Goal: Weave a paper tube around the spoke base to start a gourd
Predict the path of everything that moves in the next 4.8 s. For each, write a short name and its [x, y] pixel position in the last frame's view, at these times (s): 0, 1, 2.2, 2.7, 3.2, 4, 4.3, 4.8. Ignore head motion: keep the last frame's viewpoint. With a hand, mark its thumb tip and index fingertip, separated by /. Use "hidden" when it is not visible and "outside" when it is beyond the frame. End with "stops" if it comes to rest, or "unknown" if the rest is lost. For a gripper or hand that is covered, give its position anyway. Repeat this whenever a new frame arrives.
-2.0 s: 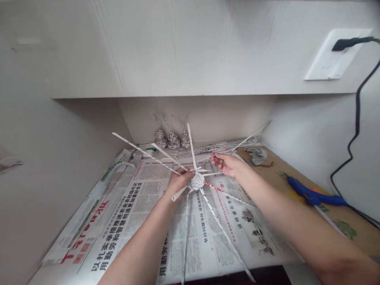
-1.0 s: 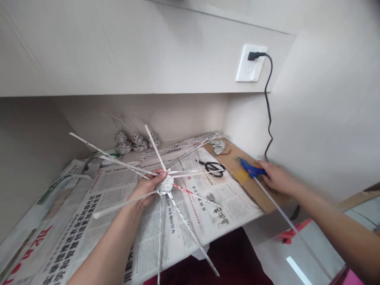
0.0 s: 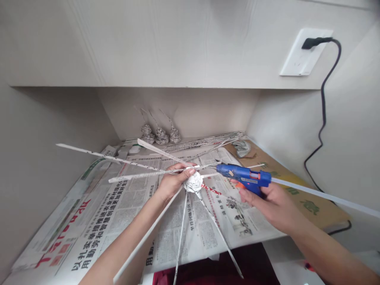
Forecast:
woven paper spoke base: [194, 182] [193, 184] [193, 187] [183, 175] [168, 169] [148, 172] [145, 170] [148, 180]
blue hot glue gun: [246, 177] [231, 173] [233, 175] [277, 170] [275, 171] [244, 158] stops
left hand: [194, 170]/[194, 168] [195, 172]/[195, 168] [198, 175]/[198, 173] [185, 164]/[184, 165] [171, 159]/[168, 160] [150, 162]/[148, 161] [147, 160]/[145, 161] [153, 168]/[154, 168]
right hand: [242, 191]/[237, 186] [232, 187]/[223, 183] [238, 187]/[249, 196] [273, 176]/[271, 170] [291, 178]/[272, 167] [195, 162]/[191, 148] [215, 133]/[215, 120] [204, 146]/[204, 147]

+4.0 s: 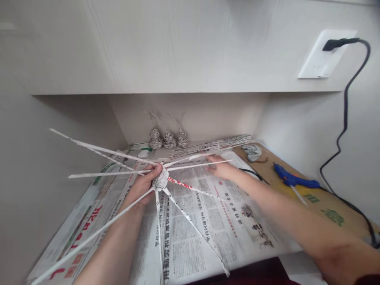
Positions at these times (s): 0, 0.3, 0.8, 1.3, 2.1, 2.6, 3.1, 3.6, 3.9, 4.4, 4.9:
woven paper spoke base: [161, 179] [159, 177] [161, 187] [164, 184] [163, 181] [165, 181] [167, 182] [167, 183] [168, 183] [171, 183] [173, 183]
long rolled paper weaving tube: hidden hidden hidden hidden [228, 140] [228, 143] [230, 144] [229, 144] [227, 145] [225, 157] [226, 160]
left hand: [163, 168]/[161, 167] [160, 166]/[158, 167] [166, 175]/[166, 174] [167, 172]/[167, 172] [165, 168]/[165, 166] [167, 168]/[166, 166] [169, 169]/[169, 168] [171, 169]/[171, 169] stops
right hand: [206, 167]/[202, 153] [226, 137]/[225, 124] [214, 150]/[214, 151] [185, 156]/[185, 156] [183, 160]/[177, 162] [182, 162]/[179, 164] [180, 166]/[177, 167] [180, 167]/[176, 169] [180, 168]/[176, 171] [175, 171]/[174, 170] [179, 170]/[178, 172]

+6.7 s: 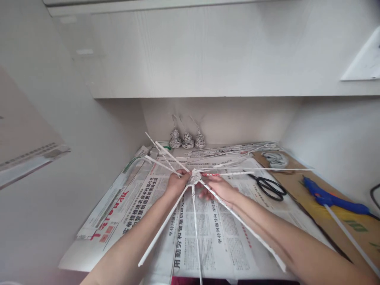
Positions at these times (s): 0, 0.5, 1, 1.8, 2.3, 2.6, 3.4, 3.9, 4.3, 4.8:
woven paper spoke base: [195, 177] [204, 185] [219, 177] [213, 185] [211, 187] [210, 189] [205, 186] [204, 184] [204, 182] [203, 185]
long rolled paper weaving tube: [258, 169] [260, 180] [272, 158] [264, 158] [259, 158] [258, 160] [260, 167] [252, 147] [236, 155] [235, 159]
left hand: [193, 172]/[191, 176] [202, 177]/[201, 177] [206, 180]/[206, 174] [212, 173]/[208, 174] [211, 177]/[207, 176] [211, 178]/[207, 177] [203, 177]/[199, 175] stops
right hand: [203, 184]/[198, 177] [203, 174]/[203, 179] [217, 168]/[218, 173] [210, 175]/[211, 179] [211, 174]/[212, 182] [210, 175]/[211, 182] [214, 173]/[212, 173] [242, 148]/[244, 142] [233, 155]/[233, 156] [212, 170]/[211, 167]

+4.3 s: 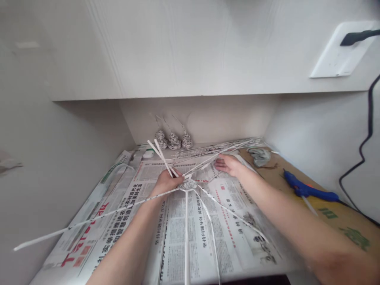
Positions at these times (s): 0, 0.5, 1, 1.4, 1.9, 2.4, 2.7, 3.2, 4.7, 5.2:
woven paper spoke base: [189, 184] [187, 188] [187, 188] [187, 185] [190, 187] [188, 184] [189, 185] [191, 188] [196, 188] [192, 188]
long rolled paper weaving tube: [220, 154] [219, 158] [217, 160] [215, 158] [220, 159] [218, 157] [220, 157] [225, 165] [233, 164] [229, 158]
left hand: [185, 178]/[182, 177] [184, 180]/[181, 178] [183, 179]/[180, 177] [184, 177]/[181, 176] [186, 179]/[183, 178] [184, 175]/[181, 175] [186, 177]/[184, 177] [189, 180]/[188, 179] [193, 178]/[190, 178] [192, 178]/[190, 177]
right hand: [218, 154]/[218, 155] [197, 171]/[196, 168] [197, 169]/[195, 173] [203, 169]/[203, 168] [209, 168]/[207, 170] [203, 176]/[205, 185] [195, 178]/[194, 180] stops

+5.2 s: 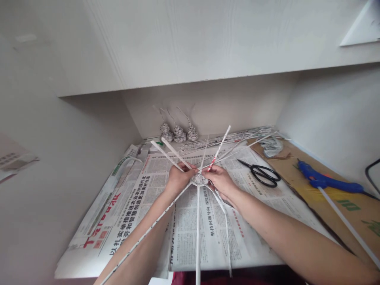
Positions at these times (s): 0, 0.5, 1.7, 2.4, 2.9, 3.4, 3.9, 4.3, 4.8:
left hand: [198, 170]/[196, 169] [200, 171]/[197, 164] [201, 184]/[202, 169] [203, 175]/[201, 171] [201, 174]/[198, 174] [204, 176]/[200, 173] [203, 175]/[200, 172] [204, 177]/[202, 173] [199, 173]/[199, 168]
right hand: [202, 172]/[203, 171] [202, 171]/[203, 170] [202, 173]/[204, 172] [201, 174]/[203, 173] [201, 170]/[206, 173] [203, 172]/[207, 172] [203, 169]/[206, 169] [214, 163]/[215, 162] [205, 173]/[204, 173]

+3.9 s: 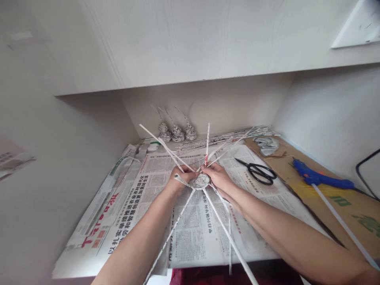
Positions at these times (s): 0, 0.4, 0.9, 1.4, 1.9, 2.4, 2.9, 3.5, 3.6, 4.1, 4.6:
woven paper spoke base: [200, 181] [202, 180] [199, 178] [200, 180] [198, 178] [198, 179] [196, 178] [203, 176] [201, 181] [195, 182] [184, 170]
long rolled paper weaving tube: [233, 146] [232, 150] [230, 149] [230, 151] [229, 149] [227, 149] [222, 157] [223, 157] [220, 156] [220, 149] [220, 136]
left hand: [201, 174]/[198, 171] [202, 175]/[200, 171] [197, 171]/[197, 167] [196, 172]/[199, 168] [198, 172]/[198, 168] [201, 171]/[198, 169] [195, 164]/[196, 166] [195, 171]/[195, 163] [196, 170]/[197, 165] [201, 178]/[198, 174] [186, 164]/[183, 163]
right hand: [201, 167]/[204, 167] [212, 162]/[212, 161] [203, 171]/[202, 171] [202, 168]/[202, 172] [201, 171]/[201, 171] [200, 170]/[201, 172] [201, 169]/[201, 169] [205, 168]/[204, 168] [203, 172]/[202, 171] [201, 169]/[202, 169] [220, 128]/[222, 125]

